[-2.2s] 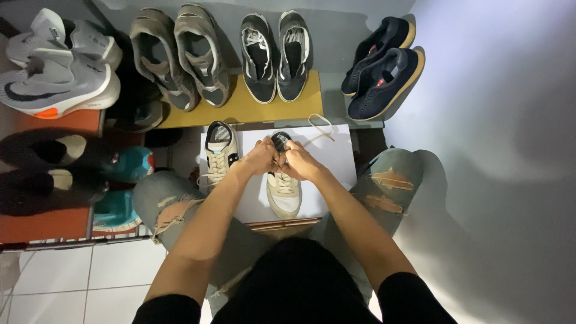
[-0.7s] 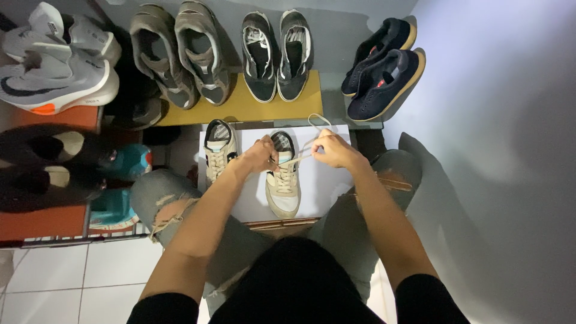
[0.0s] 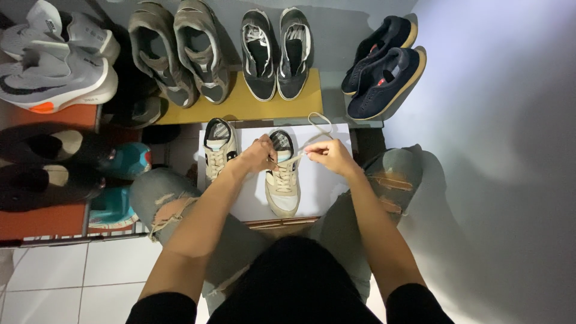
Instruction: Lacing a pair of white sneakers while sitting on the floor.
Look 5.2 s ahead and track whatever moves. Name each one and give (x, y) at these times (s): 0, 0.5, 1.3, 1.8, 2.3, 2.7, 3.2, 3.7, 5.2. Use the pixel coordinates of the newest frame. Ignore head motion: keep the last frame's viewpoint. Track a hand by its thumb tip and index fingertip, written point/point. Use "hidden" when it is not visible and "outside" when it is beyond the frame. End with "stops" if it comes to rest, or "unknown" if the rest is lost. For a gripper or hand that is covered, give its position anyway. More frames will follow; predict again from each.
cream-white shoelace: (296, 157) (294, 157) (294, 157) (298, 154) (301, 150) (303, 150) (305, 150) (301, 155) (286, 164)
right hand: (310, 156)/(305, 150) (302, 154)/(303, 149) (305, 149)/(306, 146) (325, 139)/(326, 136) (348, 127)/(348, 126) (365, 120)/(364, 120) (385, 115)/(386, 113) (345, 116)/(346, 111) (288, 167)/(292, 162)

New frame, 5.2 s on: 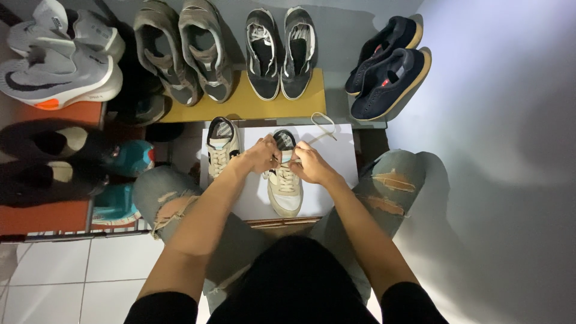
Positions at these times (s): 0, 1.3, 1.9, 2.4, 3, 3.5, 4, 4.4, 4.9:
cream-white shoelace: (289, 164) (301, 160) stops
left hand: (279, 167)/(280, 159) (280, 166)/(282, 163) (279, 168)/(279, 164) (272, 171)/(267, 165) (269, 171)/(270, 169) (267, 176)/(270, 171) (273, 177)/(269, 169) (270, 168)/(267, 166) (269, 168)/(264, 172)
right hand: (291, 167)/(295, 162) (324, 153)/(329, 154) (332, 149)/(338, 153) stops

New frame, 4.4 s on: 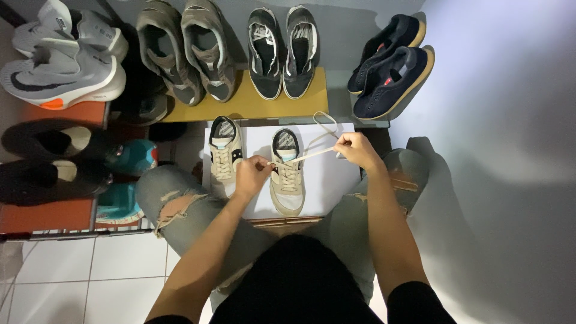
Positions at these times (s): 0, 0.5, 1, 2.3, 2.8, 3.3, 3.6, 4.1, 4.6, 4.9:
left hand: (272, 167)/(270, 166) (271, 167)/(266, 171) (275, 171)/(267, 164) (283, 160)/(281, 163) stops
right hand: (336, 149)/(336, 151) (335, 150)/(337, 153) (333, 150)/(337, 153) (298, 162)/(302, 159) (303, 159)/(310, 160) (313, 155)/(318, 158) (321, 154)/(325, 156) (331, 152)/(336, 153) (330, 150)/(335, 154) (333, 147)/(338, 151)

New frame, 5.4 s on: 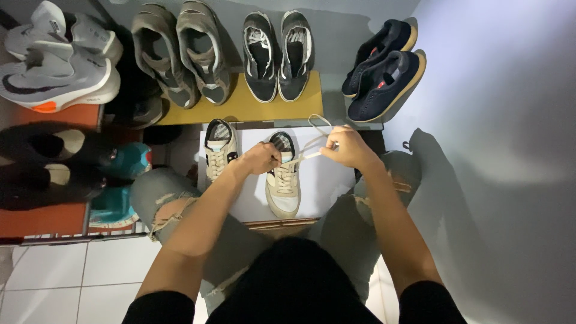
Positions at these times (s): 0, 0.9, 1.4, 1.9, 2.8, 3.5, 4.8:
cream-white shoelace: (301, 158) (292, 150) (273, 172) (267, 178) (297, 159) (306, 169) (286, 164)
left hand: (279, 164)/(283, 164) (282, 150)/(282, 150) (265, 167)/(271, 176) (261, 178)/(261, 186) (246, 179)/(249, 171) (271, 178)/(274, 171) (249, 200)/(251, 203)
right hand: (323, 150)/(333, 151) (304, 152)/(308, 152) (264, 161)/(261, 162) (261, 182)/(262, 178) (333, 153)/(332, 150) (364, 132)/(363, 135) (357, 107)/(357, 109)

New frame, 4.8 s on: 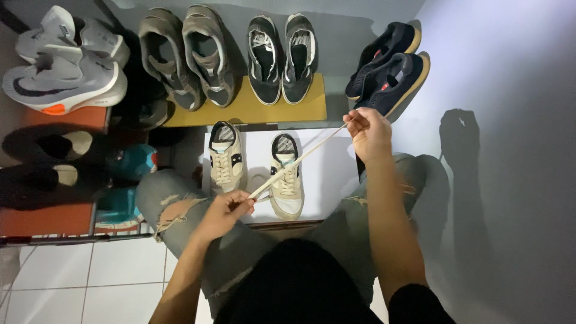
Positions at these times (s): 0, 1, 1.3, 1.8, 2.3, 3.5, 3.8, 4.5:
cream-white shoelace: (290, 167) (271, 162) (276, 176) (276, 184) (277, 174) stops
left hand: (252, 202)/(254, 205) (217, 191)/(214, 193) (239, 207)/(234, 211) (246, 218)/(240, 208) (281, 179)/(280, 171) (279, 177)/(276, 180) (281, 179)/(279, 183) (286, 178)/(279, 183)
right hand: (360, 110)/(360, 112) (331, 120)/(329, 114) (338, 117)/(331, 115) (304, 146)/(307, 142) (282, 168)/(279, 160) (287, 173)/(286, 172) (285, 173)/(285, 173) (288, 173)/(288, 177)

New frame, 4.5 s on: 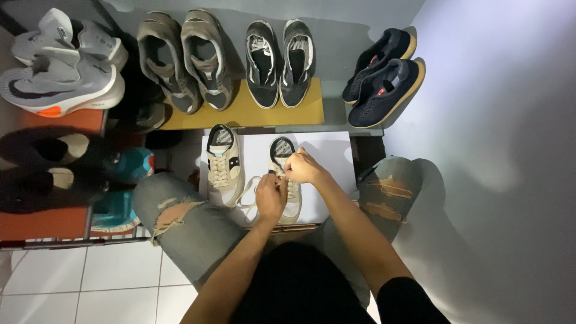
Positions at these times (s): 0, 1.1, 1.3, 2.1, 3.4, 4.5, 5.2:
cream-white shoelace: (277, 178) (287, 172) (292, 171) (294, 168) (294, 181) (290, 180) (288, 180)
left hand: (285, 180)/(278, 185) (276, 172)/(283, 166) (289, 172)/(288, 169) (302, 166)/(303, 167) (291, 174)/(289, 172) (283, 170)/(291, 170) (280, 166)/(285, 166)
right hand: (287, 174)/(287, 178) (302, 164)/(306, 165) (312, 163)/(315, 165) (305, 157)/(301, 156) (304, 177)/(308, 169) (295, 174)/(297, 175) (293, 176)/(296, 175)

